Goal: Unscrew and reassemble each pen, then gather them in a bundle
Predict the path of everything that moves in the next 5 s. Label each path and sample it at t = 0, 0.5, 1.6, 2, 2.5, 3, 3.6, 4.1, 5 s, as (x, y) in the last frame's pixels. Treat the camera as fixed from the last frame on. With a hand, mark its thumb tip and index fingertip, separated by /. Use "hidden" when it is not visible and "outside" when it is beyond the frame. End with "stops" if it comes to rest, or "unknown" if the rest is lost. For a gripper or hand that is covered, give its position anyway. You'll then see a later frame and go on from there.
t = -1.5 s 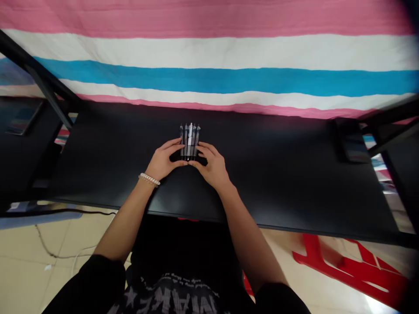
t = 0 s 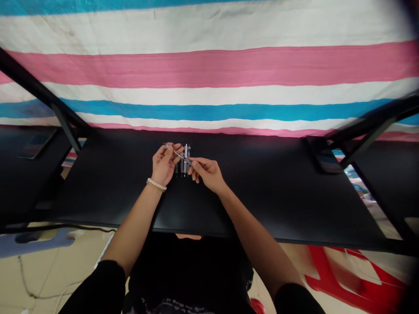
gray translucent pen: (179, 155) (177, 153) (182, 156) (180, 156) (179, 155) (179, 156) (177, 157) (155, 161) (143, 153)
left hand: (174, 146)/(175, 145) (171, 146)/(170, 148) (175, 146)/(174, 147) (173, 145)/(172, 148) (173, 145)/(172, 147) (173, 145)/(171, 148) (173, 145)/(172, 146) (135, 140)/(148, 148) (149, 156)/(144, 145)
right hand: (191, 162)/(185, 161) (190, 162)/(190, 160) (191, 164)/(189, 163) (190, 163)/(188, 162) (189, 164)/(188, 163) (189, 164)/(188, 163) (186, 168)/(184, 176) (192, 163)/(188, 171) (191, 168)/(191, 167)

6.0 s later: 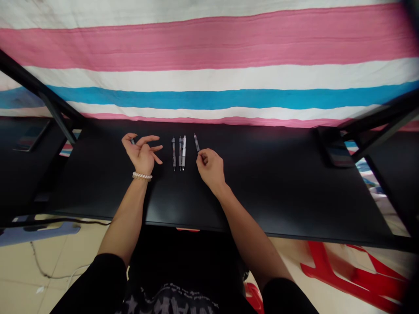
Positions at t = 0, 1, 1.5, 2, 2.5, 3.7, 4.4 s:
gray translucent pen: (198, 147) (177, 150) (176, 149) (176, 148) (178, 149) (176, 149) (130, 153)
left hand: (149, 141)/(137, 136) (171, 139)/(168, 136) (169, 139)/(166, 136) (165, 138)/(163, 136) (171, 139)/(168, 137) (170, 137)/(167, 135) (108, 136)/(113, 138)
right hand: (201, 156)/(197, 156) (184, 160)/(183, 156) (184, 160)/(186, 155) (188, 157)/(188, 154) (188, 158)/(189, 157) (185, 159)/(185, 167) (187, 161)/(186, 164)

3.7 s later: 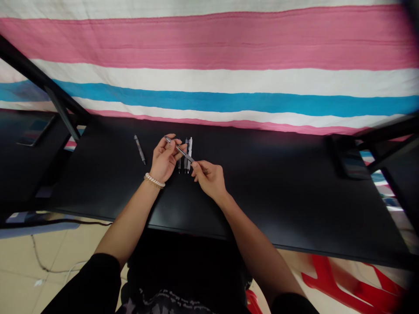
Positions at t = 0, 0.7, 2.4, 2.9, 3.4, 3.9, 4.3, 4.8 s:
gray translucent pen: (183, 152) (134, 153) (138, 152) stops
left hand: (177, 139)/(174, 136) (112, 134)/(117, 137) unknown
right hand: (192, 163)/(191, 171) (193, 164)/(191, 168) (190, 167)/(186, 165) (190, 167)/(186, 166) (189, 169)/(189, 166) (196, 164)/(191, 161) (195, 159)/(195, 154) (193, 162)/(190, 163)

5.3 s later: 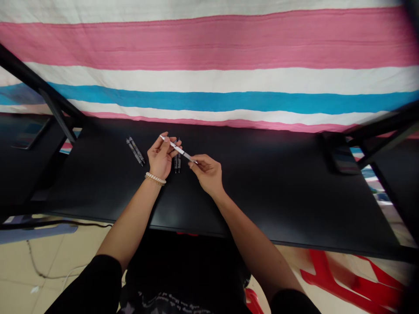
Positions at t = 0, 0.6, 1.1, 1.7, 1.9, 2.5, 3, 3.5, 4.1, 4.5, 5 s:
white pen: (178, 149) (177, 149) (182, 151) (188, 152) (179, 147) (176, 147) (186, 153) (181, 152) (180, 151) (179, 152) (177, 159)
left hand: (170, 136)/(168, 134) (166, 135)/(165, 133) (168, 136)/(167, 133) (164, 135)/(164, 133) (155, 134)/(156, 132) (152, 135)/(155, 133) (170, 137)/(169, 135) (170, 137)/(169, 135) (168, 136)/(167, 135) (168, 136)/(167, 135) (158, 133)/(166, 139)
right hand: (189, 161)/(189, 157) (189, 161)/(189, 158) (189, 160)/(188, 153) (191, 160)/(191, 158) (193, 159)/(193, 157) (191, 160)/(191, 160) (192, 161)/(190, 160) (189, 162)/(190, 159) (190, 162)/(189, 164) (189, 163)/(187, 161) (182, 172)/(182, 167)

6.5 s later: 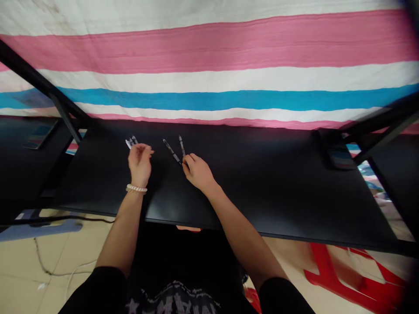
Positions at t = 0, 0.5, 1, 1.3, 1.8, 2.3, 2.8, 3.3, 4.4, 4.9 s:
gray translucent pen: (172, 152) (183, 147) (180, 156) stops
left hand: (148, 146)/(146, 147) (188, 151)/(187, 154) (173, 138)/(171, 135) (171, 136)/(171, 134) (172, 138)/(171, 136) (171, 137)/(170, 135) (172, 137)/(170, 135) (172, 137)/(171, 136) (170, 136)/(169, 135) (174, 138)/(173, 135)
right hand: (184, 164)/(182, 164) (189, 162)/(187, 162) (186, 162)/(182, 158) (188, 156)/(185, 153) (192, 154)/(188, 153) (191, 152)/(188, 151) (190, 152)/(188, 151) (189, 155)/(190, 153) (188, 157)/(189, 155) (191, 154)/(189, 155)

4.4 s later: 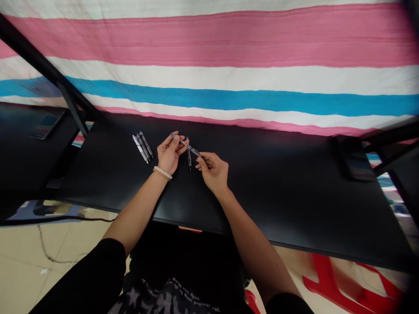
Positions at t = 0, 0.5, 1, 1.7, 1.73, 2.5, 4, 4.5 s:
gray translucent pen: (189, 147) (191, 148) (191, 148) (189, 147) (189, 147) (190, 150) (165, 148) (160, 144)
gray translucent pen: (189, 155) (189, 155) (189, 155) (189, 155) (189, 155) (189, 155) (194, 151) (188, 147)
left hand: (180, 134)/(178, 133) (184, 136)/(182, 133) (184, 135)/(181, 130) (182, 134)/(174, 127) (182, 134)/(174, 127) (184, 136)/(182, 134) (169, 147)/(168, 132) (189, 140)/(178, 131)
right hand: (198, 157)/(198, 154) (201, 154)/(198, 155) (200, 155)/(198, 156) (197, 156)/(200, 153) (198, 156)/(198, 154) (199, 155)/(195, 160) (194, 164)/(192, 161) (197, 156)/(194, 153)

